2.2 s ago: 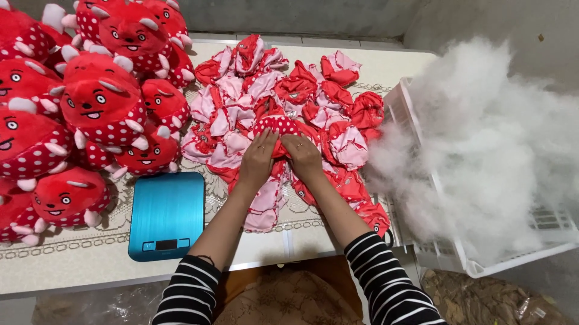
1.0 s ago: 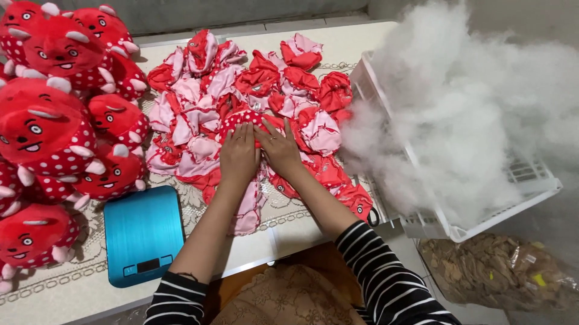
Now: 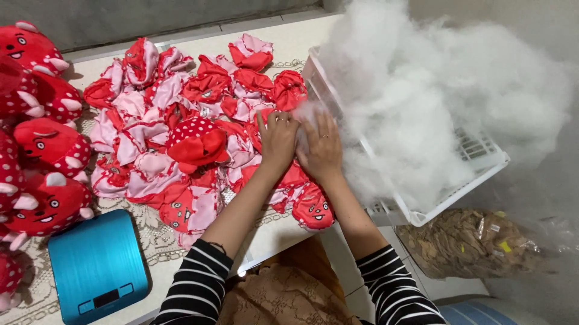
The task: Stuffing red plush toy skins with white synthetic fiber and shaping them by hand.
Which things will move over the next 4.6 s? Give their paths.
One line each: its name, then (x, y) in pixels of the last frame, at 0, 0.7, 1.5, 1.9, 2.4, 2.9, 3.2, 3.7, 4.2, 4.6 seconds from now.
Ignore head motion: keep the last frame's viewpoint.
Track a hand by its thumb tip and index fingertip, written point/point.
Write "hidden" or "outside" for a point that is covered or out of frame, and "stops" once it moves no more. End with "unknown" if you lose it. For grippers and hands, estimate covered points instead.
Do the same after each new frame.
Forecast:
white fiber tuft: (304, 116) (294, 133) (290, 130) (285, 128) (282, 128) (256, 122) (250, 121) (237, 131) (199, 135) (191, 157)
left hand: (296, 128)/(297, 125) (289, 127)/(292, 120) (284, 120)/(286, 113) (273, 122)/(273, 124) (274, 122)/(274, 127) (243, 118)/(245, 120) (235, 115)/(238, 116) (236, 129)/(233, 123) (187, 154)/(165, 128) (178, 151)/(162, 127)
right hand: (298, 144)/(301, 117) (300, 130)/(296, 104) (296, 118)/(291, 109) (298, 121)/(299, 121) (294, 121)/(295, 125) (303, 124)/(305, 121) (285, 145)/(289, 104) (240, 138)/(231, 105) (217, 142)/(199, 138) (200, 158)/(195, 153)

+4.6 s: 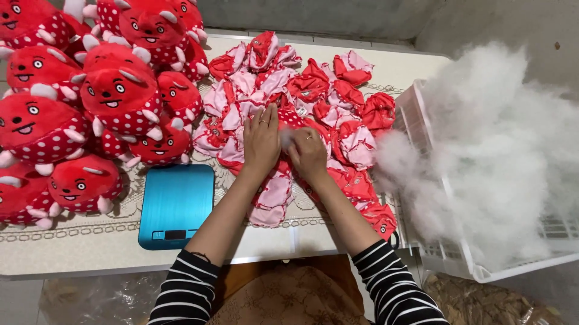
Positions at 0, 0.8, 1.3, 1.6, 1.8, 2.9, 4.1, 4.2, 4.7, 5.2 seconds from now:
left hand: (279, 130)/(275, 106) (289, 135)/(288, 113) (283, 131)/(278, 107) (283, 131)/(283, 115) (283, 137)/(286, 120) (276, 145)/(285, 137) (282, 153)/(283, 126) (284, 155)/(285, 128) (287, 156)/(285, 132) (282, 153)/(281, 131)
right hand: (293, 142)/(292, 136) (294, 120)/(291, 106) (289, 143)/(285, 134) (283, 121)/(283, 112) (284, 119)/(283, 112) (288, 132)/(280, 114) (290, 140)/(280, 121) (298, 137)/(282, 122) (290, 127)/(284, 112) (286, 147)/(286, 129)

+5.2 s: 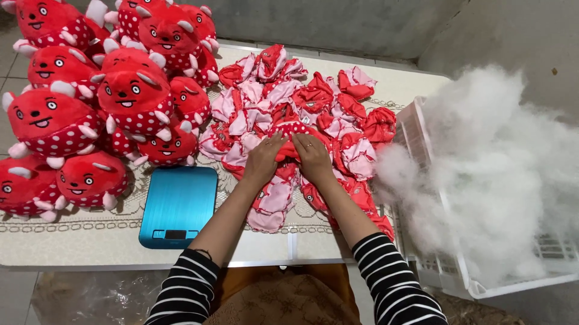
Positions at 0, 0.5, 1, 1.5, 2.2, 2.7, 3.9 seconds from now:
left hand: (287, 158)/(287, 137) (285, 146)/(291, 131) (286, 149)/(293, 139) (288, 154)/(291, 134) (286, 153)/(291, 134) (287, 151)/(289, 144) (371, 162)/(390, 137)
right hand: (291, 153)/(292, 136) (296, 146)/(292, 137) (291, 155)/(293, 142) (294, 149)/(295, 144) (295, 150)/(295, 138) (296, 147)/(294, 137) (386, 160)/(388, 144)

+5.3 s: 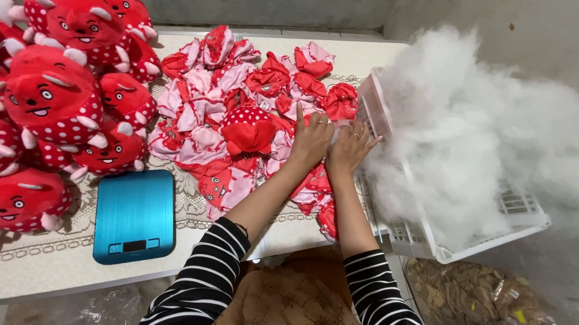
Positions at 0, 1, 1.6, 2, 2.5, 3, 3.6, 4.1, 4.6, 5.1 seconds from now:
white fiber tuft: (334, 134) (255, 130) hidden hidden hidden hidden hidden hidden hidden hidden
left hand: (329, 128)/(327, 130) (249, 138)/(244, 103) (230, 129)/(221, 106) (239, 134)/(233, 114) (237, 130)/(226, 110) (239, 144)/(238, 126) (232, 144)/(234, 126) (229, 147)/(238, 131) (234, 146)/(241, 130) (233, 144)/(238, 127)
right hand: (344, 131)/(344, 131) (256, 124)/(257, 106) (236, 147)/(231, 143) (242, 120)/(240, 117) (235, 129)/(238, 122) (238, 123)/(237, 113) (238, 127)/(234, 111) (244, 129)/(231, 106) (250, 127)/(243, 115) (247, 134)/(238, 112)

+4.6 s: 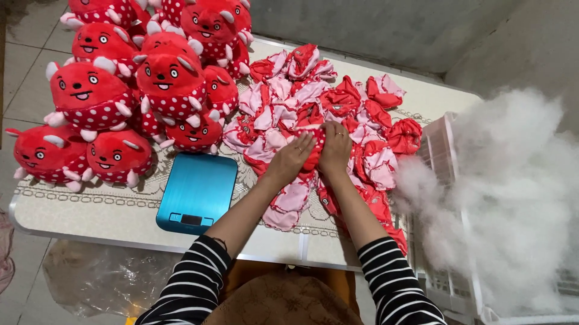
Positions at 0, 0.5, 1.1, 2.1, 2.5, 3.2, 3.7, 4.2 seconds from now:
left hand: (305, 153)/(316, 140) (305, 151)/(315, 137) (308, 154)/(317, 144) (313, 163)/(316, 142) (306, 143)/(314, 123) (313, 155)/(318, 137) (314, 151)/(320, 135) (303, 155)/(314, 134)
right hand: (323, 140)/(320, 127) (318, 145)/(317, 123) (316, 129)/(311, 115) (321, 142)/(320, 124) (313, 153)/(320, 134) (321, 149)/(322, 143) (322, 149)/(320, 134) (324, 157)/(320, 140)

